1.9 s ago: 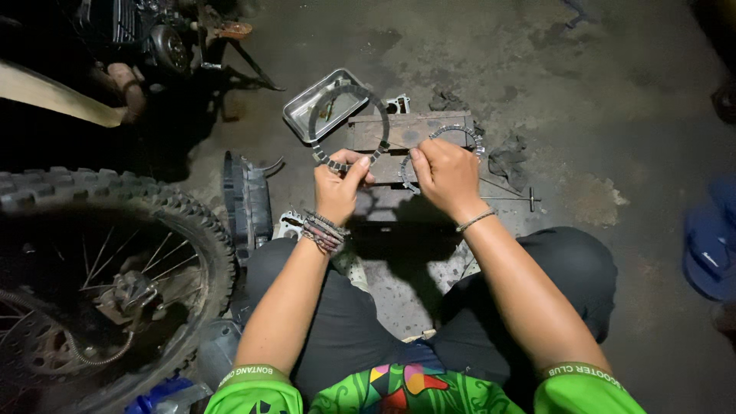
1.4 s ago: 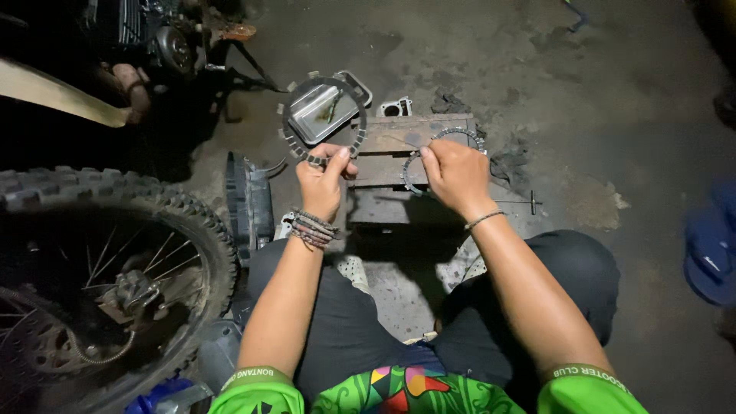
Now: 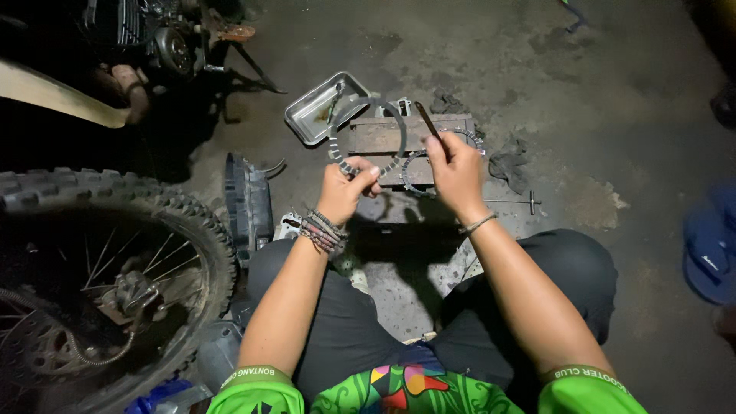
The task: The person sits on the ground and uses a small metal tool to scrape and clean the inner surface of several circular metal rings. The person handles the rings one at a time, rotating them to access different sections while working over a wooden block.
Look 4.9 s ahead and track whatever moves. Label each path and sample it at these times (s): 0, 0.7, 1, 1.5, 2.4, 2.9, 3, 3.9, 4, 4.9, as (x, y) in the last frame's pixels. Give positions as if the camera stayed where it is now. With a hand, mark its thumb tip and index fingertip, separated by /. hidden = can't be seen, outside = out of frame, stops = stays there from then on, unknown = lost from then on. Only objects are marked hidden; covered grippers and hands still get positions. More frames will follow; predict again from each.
dark toothed clutch plate ring: (368, 137) (381, 142) (377, 141) (338, 129) (344, 128) (331, 127) (348, 137) (321, 127) (321, 127) (339, 134)
thin rusty metal blade: (436, 136) (436, 151) (427, 155) (398, 167) (381, 158) stops
left hand: (380, 170)/(378, 176) (372, 161)/(384, 173) (390, 169)/(393, 191) (356, 156)/(362, 169) (364, 161)/(369, 173) (353, 156)/(358, 175) (365, 163)/(368, 183) (345, 157)/(361, 166) (346, 156)/(361, 163) (367, 163)/(373, 174)
right hand: (431, 139)/(424, 147) (416, 157)/(420, 164) (410, 160)/(414, 171) (407, 179)/(396, 154) (411, 190)/(384, 162) (412, 189)/(386, 167) (409, 187)/(384, 165) (417, 189)/(390, 164) (416, 187)/(389, 164) (416, 182)/(387, 162)

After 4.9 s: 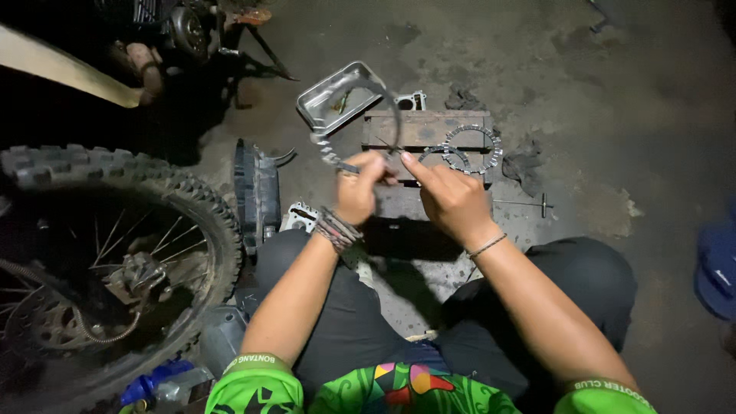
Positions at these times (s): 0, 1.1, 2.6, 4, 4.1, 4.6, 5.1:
dark toothed clutch plate ring: (357, 127) (340, 119) (317, 116) (362, 127) (317, 116) (334, 118) (359, 126)
left hand: (383, 158)/(388, 169) (364, 151)/(377, 164) (345, 145)/(357, 156) (385, 160)/(390, 175) (346, 145)/(358, 159) (360, 152)/(371, 164) (379, 158)/(387, 174)

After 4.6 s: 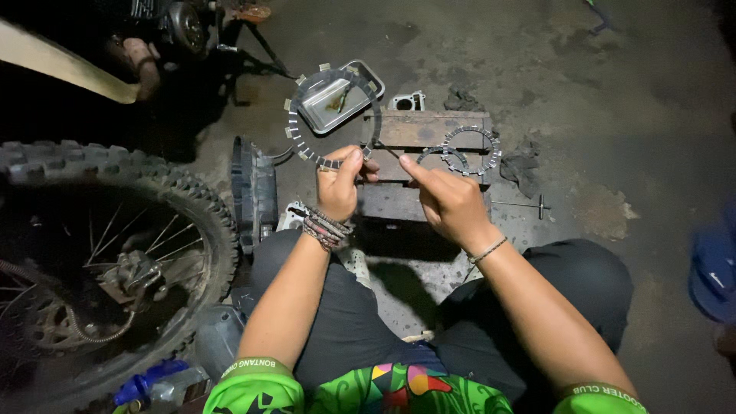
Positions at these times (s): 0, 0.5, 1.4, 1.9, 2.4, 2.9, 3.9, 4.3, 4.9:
dark toothed clutch plate ring: (335, 117) (359, 126) (314, 111) (335, 119) (372, 131) (338, 116) (355, 125) (315, 114) (336, 119)
left hand: (360, 152)/(371, 164) (379, 158)/(387, 175) (345, 142)/(359, 155) (361, 151)/(374, 168) (393, 164)/(399, 184) (359, 146)/(370, 158) (378, 158)/(384, 168) (343, 142)/(358, 156) (362, 151)/(373, 163)

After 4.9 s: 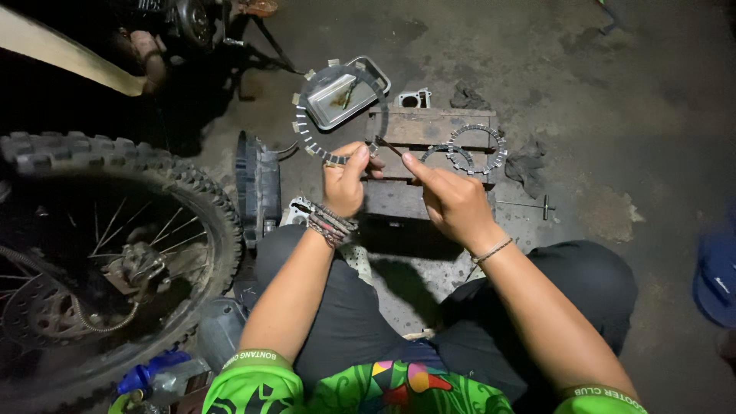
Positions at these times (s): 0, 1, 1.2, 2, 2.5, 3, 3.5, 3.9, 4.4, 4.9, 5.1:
dark toothed clutch plate ring: (342, 114) (345, 113) (353, 117) (354, 115) (328, 109) (357, 117) (360, 119) (347, 113) (327, 108) (331, 111) (339, 112)
left hand: (367, 147)/(377, 159) (369, 148)/(380, 163) (377, 150)/(386, 167) (375, 148)/(384, 166) (353, 142)/(365, 156) (382, 153)/(387, 168) (381, 152)/(388, 171) (369, 147)/(377, 162) (352, 141)/(365, 158) (356, 144)/(368, 160) (364, 146)/(376, 165)

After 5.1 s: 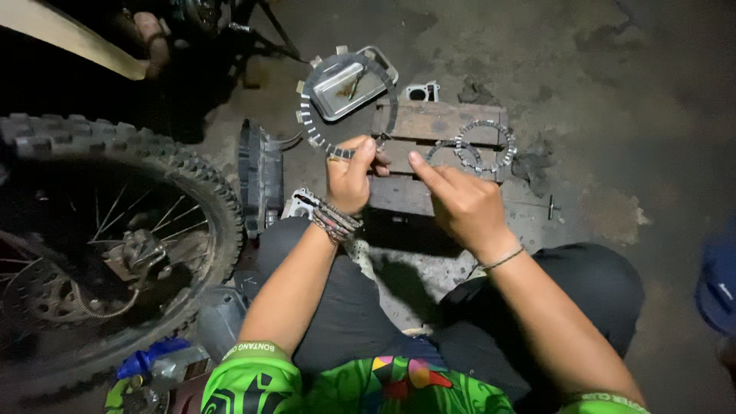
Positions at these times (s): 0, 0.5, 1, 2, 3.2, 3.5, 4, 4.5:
dark toothed clutch plate ring: (348, 105) (328, 98) (342, 103) (333, 98) (350, 103) (320, 95) (342, 102) (353, 107)
left hand: (373, 140)/(384, 160) (355, 132)/(368, 149) (366, 140)/(378, 158) (357, 131)/(370, 149) (373, 140)/(382, 160) (349, 127)/(361, 144) (367, 138)/(379, 154) (380, 143)/(389, 160)

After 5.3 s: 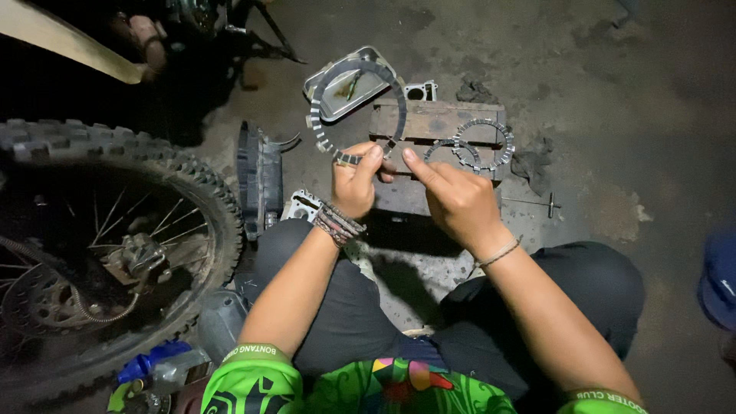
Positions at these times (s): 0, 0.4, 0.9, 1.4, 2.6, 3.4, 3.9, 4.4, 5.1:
dark toothed clutch plate ring: (358, 110) (342, 106) (348, 106) (352, 110) (356, 110) (360, 112) (352, 107) (363, 112) (315, 100)
left hand: (380, 146)/(389, 165) (366, 141)/(379, 158) (374, 144)/(383, 160) (379, 147)/(387, 163) (378, 144)/(389, 160) (379, 146)/(385, 160) (376, 143)/(387, 157) (387, 147)/(396, 164) (344, 131)/(359, 145)

